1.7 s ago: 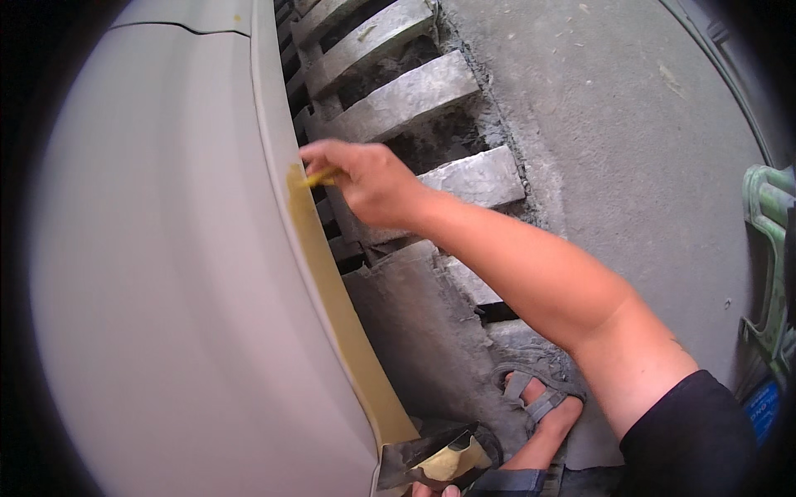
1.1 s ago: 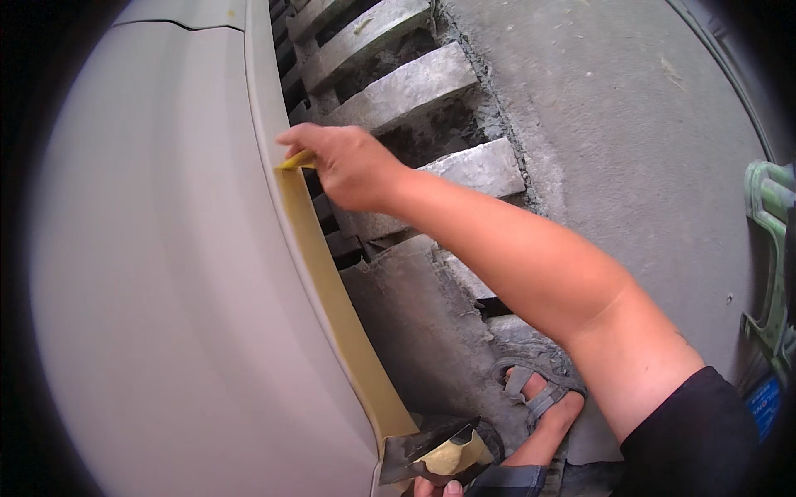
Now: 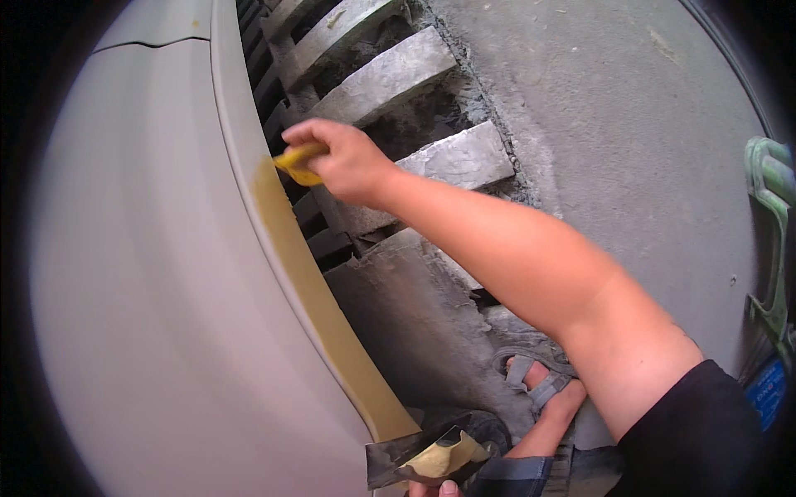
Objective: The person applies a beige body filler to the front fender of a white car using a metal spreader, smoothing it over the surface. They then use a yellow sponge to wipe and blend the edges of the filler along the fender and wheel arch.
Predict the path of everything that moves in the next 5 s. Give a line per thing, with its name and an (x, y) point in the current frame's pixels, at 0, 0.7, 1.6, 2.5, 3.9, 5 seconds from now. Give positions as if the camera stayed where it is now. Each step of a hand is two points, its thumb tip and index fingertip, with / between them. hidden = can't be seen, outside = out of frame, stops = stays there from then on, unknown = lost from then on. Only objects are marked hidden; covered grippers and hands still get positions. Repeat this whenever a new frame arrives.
yellow plastic spreader: (300, 162) (285, 154) (279, 180) (495, 442) (341, 266) (404, 372)
metal scraper plates with beige filler: (434, 456) (436, 455) (437, 453) (396, 457) (397, 469) (396, 493)
left hand: (446, 481)/(423, 462) (445, 479)/(424, 461) (446, 478)/(423, 459) (429, 491)/(393, 460) (433, 493)/(402, 471) outside/(401, 494)
right hand: (315, 163)/(293, 142) (302, 158)/(286, 137) (295, 178)/(271, 165) (514, 447)/(492, 423) (350, 257)/(330, 229) (412, 365)/(391, 342)

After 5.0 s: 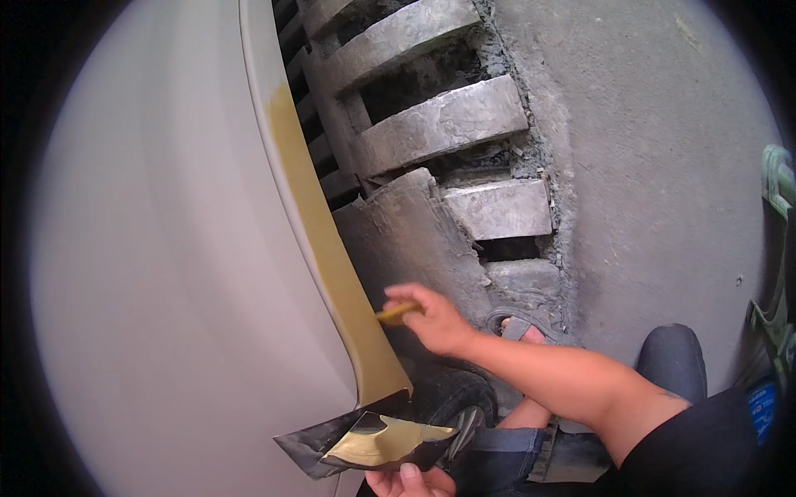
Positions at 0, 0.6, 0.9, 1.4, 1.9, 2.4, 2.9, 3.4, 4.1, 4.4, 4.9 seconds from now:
yellow plastic spreader: (397, 313) (438, 351) (506, 425) outside outside outside outside outside hidden hidden hidden
metal scraper plates with beige filler: (371, 441) (377, 457) (398, 466) outside outside outside outside outside outside outside outside
white rear car door: (162, 236) (162, 236) (162, 236) (162, 236) (162, 236) (162, 236) (162, 236) (162, 236) (162, 236) (161, 377) hidden
left hand: (409, 468)/(376, 443) (416, 485)/(371, 460) outside/(389, 466) outside outside outside outside outside outside outside outside
right hand: (405, 306)/(387, 281) (444, 350)/(423, 329) (524, 425)/(508, 386) outside outside outside outside outside unknown

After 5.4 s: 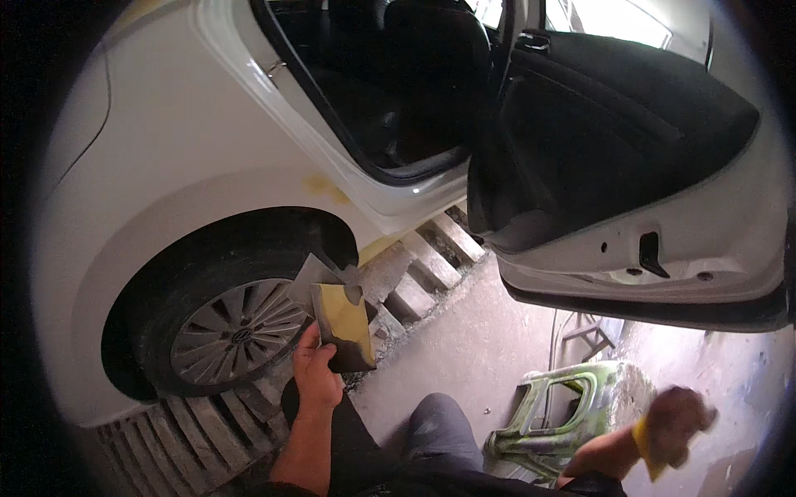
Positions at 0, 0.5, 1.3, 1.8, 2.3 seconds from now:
yellow plastic spreader: (650, 447) (438, 211) (595, 254) (521, 320) (459, 280)
metal scraper plates with beige filler: (341, 319) (352, 318) (384, 303) (392, 290) (380, 274)
left hand: (330, 348)/(325, 319) (341, 341)/(334, 315) (370, 324)/(367, 300) (381, 310)/(375, 288) (373, 298)/(365, 275)
right hand: (669, 395)/(689, 347) (428, 164)/(447, 115) (604, 211)/(618, 188) (514, 298)/(506, 285) (466, 285)/(462, 258)

